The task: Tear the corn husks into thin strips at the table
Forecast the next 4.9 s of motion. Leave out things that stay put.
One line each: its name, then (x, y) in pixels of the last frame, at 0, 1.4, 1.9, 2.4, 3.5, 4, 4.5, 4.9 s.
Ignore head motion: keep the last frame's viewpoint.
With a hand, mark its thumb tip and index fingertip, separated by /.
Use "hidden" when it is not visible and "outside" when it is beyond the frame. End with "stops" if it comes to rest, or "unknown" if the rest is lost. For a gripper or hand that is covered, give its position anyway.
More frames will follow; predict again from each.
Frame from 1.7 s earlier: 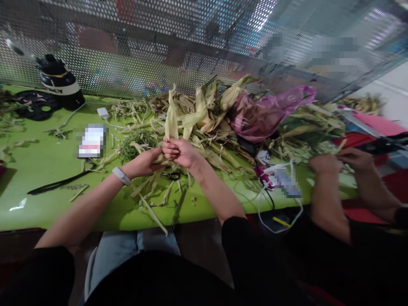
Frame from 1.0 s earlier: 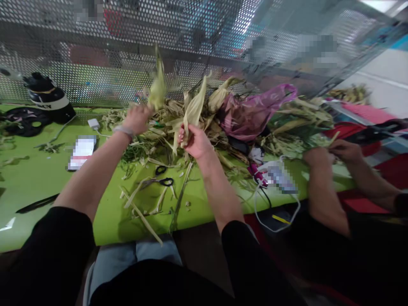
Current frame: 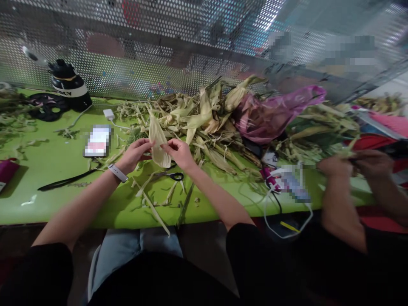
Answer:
pale corn husk leaf: (158, 143) (157, 151) (162, 160) (173, 187) (201, 134) (183, 129) (168, 140) (163, 149)
torn corn husk strip: hidden hidden hidden hidden (132, 125) (152, 138) (155, 167) (155, 167)
left hand: (157, 145)/(154, 146) (150, 140)/(149, 145) (156, 147)/(153, 148) (163, 186)/(166, 183) (115, 122)/(117, 129) (148, 143)/(145, 143) unknown
right hand: (160, 145)/(165, 150) (168, 145)/(171, 148) (168, 145)/(167, 148) (172, 145)/(170, 146) (207, 128)/(206, 130) (188, 136)/(191, 130) (174, 147)/(176, 139) (166, 151)/(167, 150)

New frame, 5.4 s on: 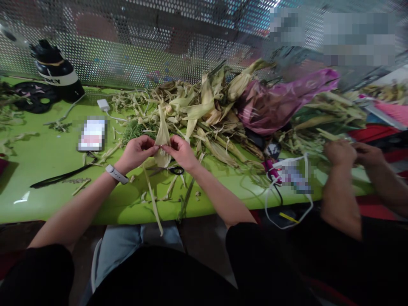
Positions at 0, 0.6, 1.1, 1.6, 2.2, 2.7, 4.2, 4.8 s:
pale corn husk leaf: (163, 143) (160, 145) (165, 135) (194, 122) (161, 143) (159, 146) (137, 129) (161, 153)
left hand: (160, 149)/(155, 150) (154, 153)/(152, 155) (156, 142)/(153, 143) (124, 143)/(119, 147) (163, 151)/(157, 150) (160, 152)/(155, 155) (141, 143)/(138, 148) (162, 156)/(160, 158)
right hand: (161, 146)/(165, 146) (157, 151)/(163, 154) (166, 140)/(170, 143) (188, 127)/(191, 130) (161, 145)/(165, 148) (159, 150)/(162, 151) (180, 138)/(182, 140) (160, 154)/(163, 149)

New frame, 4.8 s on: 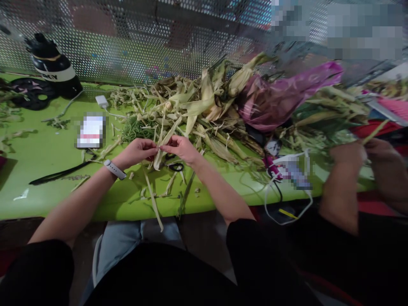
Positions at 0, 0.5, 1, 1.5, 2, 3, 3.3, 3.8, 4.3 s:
pale corn husk leaf: (160, 150) (160, 150) (163, 147) (164, 144) (151, 120) (145, 122) (154, 131) (158, 140) (159, 152)
left hand: (161, 153)/(159, 155) (161, 150)/(163, 149) (163, 146)/(164, 147) (165, 150)/(165, 160) (152, 133)/(156, 138) (148, 129)/(150, 137) (154, 138)/(154, 145) (158, 150)/(158, 147) (159, 155)/(161, 154)
right hand: (158, 150)/(162, 145) (159, 150)/(164, 143) (162, 143)/(170, 138) (164, 141)/(173, 136) (173, 130)/(176, 131) (156, 147)/(158, 147) (157, 148)/(161, 144) (162, 147)/(161, 149) (161, 152)/(161, 151)

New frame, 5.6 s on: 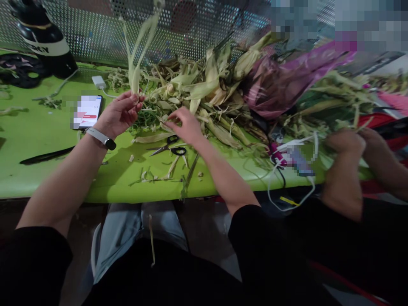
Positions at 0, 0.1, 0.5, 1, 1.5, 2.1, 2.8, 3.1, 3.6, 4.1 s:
pale corn husk leaf: (135, 76) (136, 75) (147, 93) (161, 109) (163, 128) (163, 133) (165, 131) (171, 121) (160, 118) (146, 110)
torn corn husk strip: (150, 139) (147, 139) (155, 130) (170, 119) hidden hidden hidden hidden hidden hidden
left hand: (140, 99)/(136, 97) (142, 101)/(138, 98) (143, 109)/(143, 108) (156, 123)/(156, 121) (163, 134)/(162, 133) (161, 134)/(164, 133) (162, 139)/(163, 137) (156, 132)/(156, 131) (155, 119)/(156, 116) (128, 101)/(131, 96)
right hand: (165, 121)/(167, 117) (156, 136)/(161, 131) (164, 133)/(167, 130) (169, 121)/(175, 129) (163, 133)/(171, 132) (164, 130)/(172, 129) (164, 131)/(172, 130) (190, 100)/(190, 105) (163, 120)/(163, 131) (164, 124)/(165, 132)

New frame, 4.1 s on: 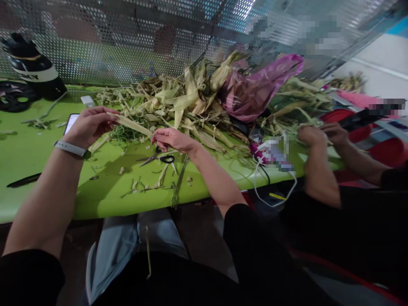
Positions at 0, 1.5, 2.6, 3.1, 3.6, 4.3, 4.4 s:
pale corn husk leaf: (133, 126) (150, 121) (145, 133) (129, 111) (115, 100) (84, 83) (80, 81)
left hand: (116, 119)/(118, 116) (158, 137)/(154, 146) (139, 124)/(141, 125) (123, 108)/(125, 109) (109, 98)/(109, 98) (80, 83)/(77, 82) (78, 82)/(75, 81)
right hand: (151, 137)/(152, 144) (151, 127)/(146, 132) (154, 145)/(156, 144) (178, 129)/(177, 130) (157, 132)/(155, 133) (148, 100)/(150, 107) (157, 97)/(159, 105)

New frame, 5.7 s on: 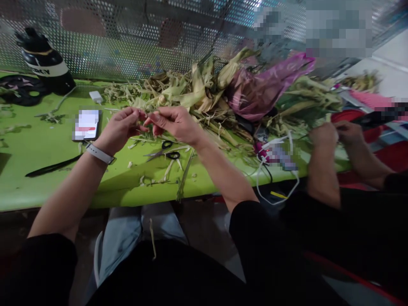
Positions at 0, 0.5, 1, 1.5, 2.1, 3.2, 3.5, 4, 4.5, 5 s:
pale corn husk leaf: (143, 122) (120, 90) (116, 90) (113, 90) (113, 90) (119, 90) (110, 83) (107, 82) (105, 81) (147, 111)
black-handled scissors: (164, 151) (162, 152) (163, 152) (164, 151) (150, 132) (157, 135) (152, 136) (144, 130) (149, 133) (171, 152)
left hand: (142, 112)/(142, 117) (115, 91)/(120, 98) (107, 86)/(114, 95) (104, 84)/(111, 93) (104, 84)/(111, 94) (111, 88)/(116, 96) (103, 82)/(108, 90) (100, 81)/(109, 90) (98, 79)/(106, 89) (133, 105)/(137, 108)
right hand: (150, 117)/(148, 128) (174, 153)/(167, 147) (176, 154)/(170, 149) (171, 157)/(170, 154) (151, 123)/(150, 140) (158, 130)/(161, 142) (152, 129)/(155, 144) (144, 119)/(149, 138) (146, 131)/(150, 142) (181, 160)/(179, 149)

